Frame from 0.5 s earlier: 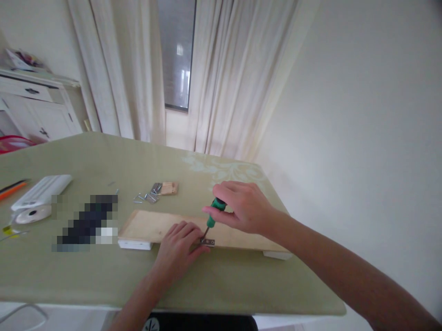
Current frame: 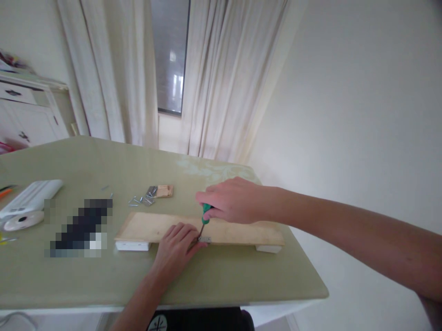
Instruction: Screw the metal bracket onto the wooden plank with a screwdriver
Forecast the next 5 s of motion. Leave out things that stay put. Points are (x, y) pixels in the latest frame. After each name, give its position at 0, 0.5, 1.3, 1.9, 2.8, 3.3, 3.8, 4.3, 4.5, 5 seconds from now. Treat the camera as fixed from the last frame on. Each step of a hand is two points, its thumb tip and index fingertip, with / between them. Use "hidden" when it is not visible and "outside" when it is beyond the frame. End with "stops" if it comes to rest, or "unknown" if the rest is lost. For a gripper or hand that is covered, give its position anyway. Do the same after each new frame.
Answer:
right hand: (202, 217)/(207, 206) (202, 222)/(202, 202) (207, 213)/(216, 203) (207, 214)/(215, 199) (201, 217)/(210, 201) (204, 216)/(205, 204) (207, 218)/(209, 200) (202, 218)/(211, 204) (198, 217)/(206, 203) (206, 218)/(208, 202)

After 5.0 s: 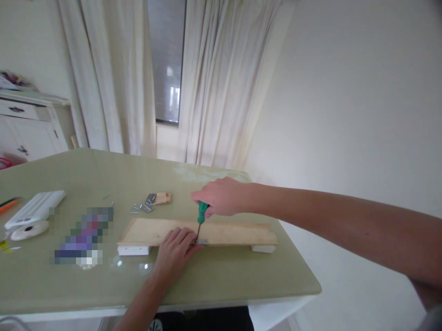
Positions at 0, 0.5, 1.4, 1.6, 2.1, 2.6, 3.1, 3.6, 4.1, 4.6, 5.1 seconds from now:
green-handled screwdriver: (202, 216) (201, 216) (203, 218) (203, 219) (202, 218) (204, 220) (200, 217) (198, 217) (206, 217) (202, 217) (203, 235)
right hand: (202, 218)/(203, 205) (196, 212)/(200, 204) (194, 215)/(207, 204) (197, 220)/(202, 207) (201, 220)/(201, 206) (197, 216)/(210, 205) (198, 217)/(202, 206) (195, 218)/(197, 206) (200, 219)/(209, 203) (195, 222)/(197, 211) (191, 221)/(200, 216)

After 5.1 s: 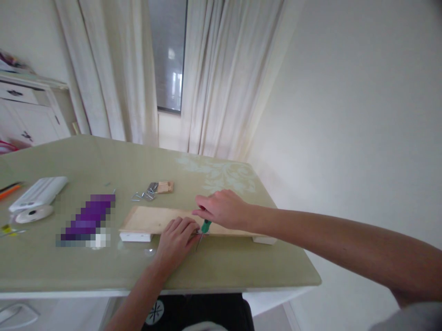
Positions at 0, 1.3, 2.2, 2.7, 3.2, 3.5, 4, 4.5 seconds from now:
green-handled screwdriver: (206, 226) (200, 208) (203, 206) (203, 201) stops
small metal bracket: (202, 233) (202, 231) (202, 230) (207, 217) (213, 205) hidden hidden hidden
left hand: (200, 230)/(197, 230) (203, 233)/(197, 231) (202, 232)/(197, 230) (200, 232)/(197, 230) (192, 229)/(195, 234) stops
right hand: (193, 212)/(202, 208) (190, 213)/(187, 204) (193, 203)/(197, 191) (189, 203)/(192, 196) (199, 206)/(190, 190) (200, 204)/(197, 195) (199, 208)/(195, 196) (198, 208)/(198, 197)

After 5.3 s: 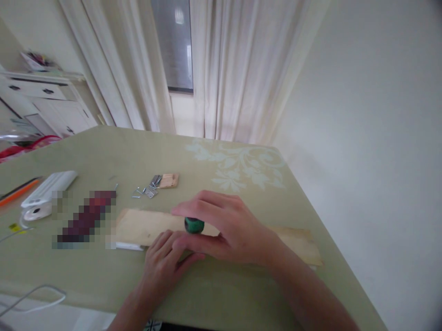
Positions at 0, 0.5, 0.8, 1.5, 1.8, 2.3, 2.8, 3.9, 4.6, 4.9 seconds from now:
green-handled screwdriver: (194, 227) (189, 235) (197, 235) (191, 223) (197, 237) (199, 240) (252, 218) (253, 213) (261, 217) (259, 221)
left hand: (195, 246)/(191, 248) (193, 248)/(190, 249) (199, 249)/(194, 245) (199, 249)/(194, 246) (200, 249)/(195, 245) (203, 251)/(195, 248) (143, 191)/(138, 189) (152, 190)/(153, 189) (206, 243)/(207, 248) (210, 245)/(211, 249)
right hand: (178, 245)/(171, 219) (165, 252)/(186, 225) (194, 237)/(171, 228) (173, 238)/(176, 215) (191, 245)/(166, 228) (192, 230)/(183, 208) (248, 197)/(250, 177) (245, 193)/(249, 178) (254, 195)/(257, 178) (245, 204)/(252, 180)

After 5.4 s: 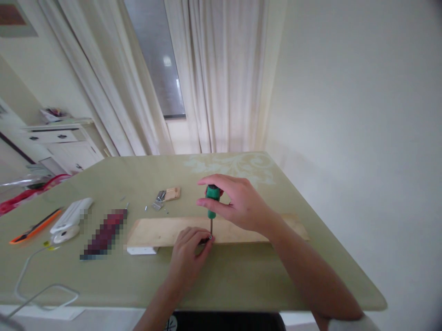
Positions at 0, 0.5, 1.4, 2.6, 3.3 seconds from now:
green-handled screwdriver: (212, 208) (211, 209) (213, 210) (206, 210) (196, 221)
right hand: (197, 204)/(196, 187) (197, 205)/(196, 188) (196, 201)/(210, 204) (189, 213)/(187, 198) (201, 209)/(173, 199)

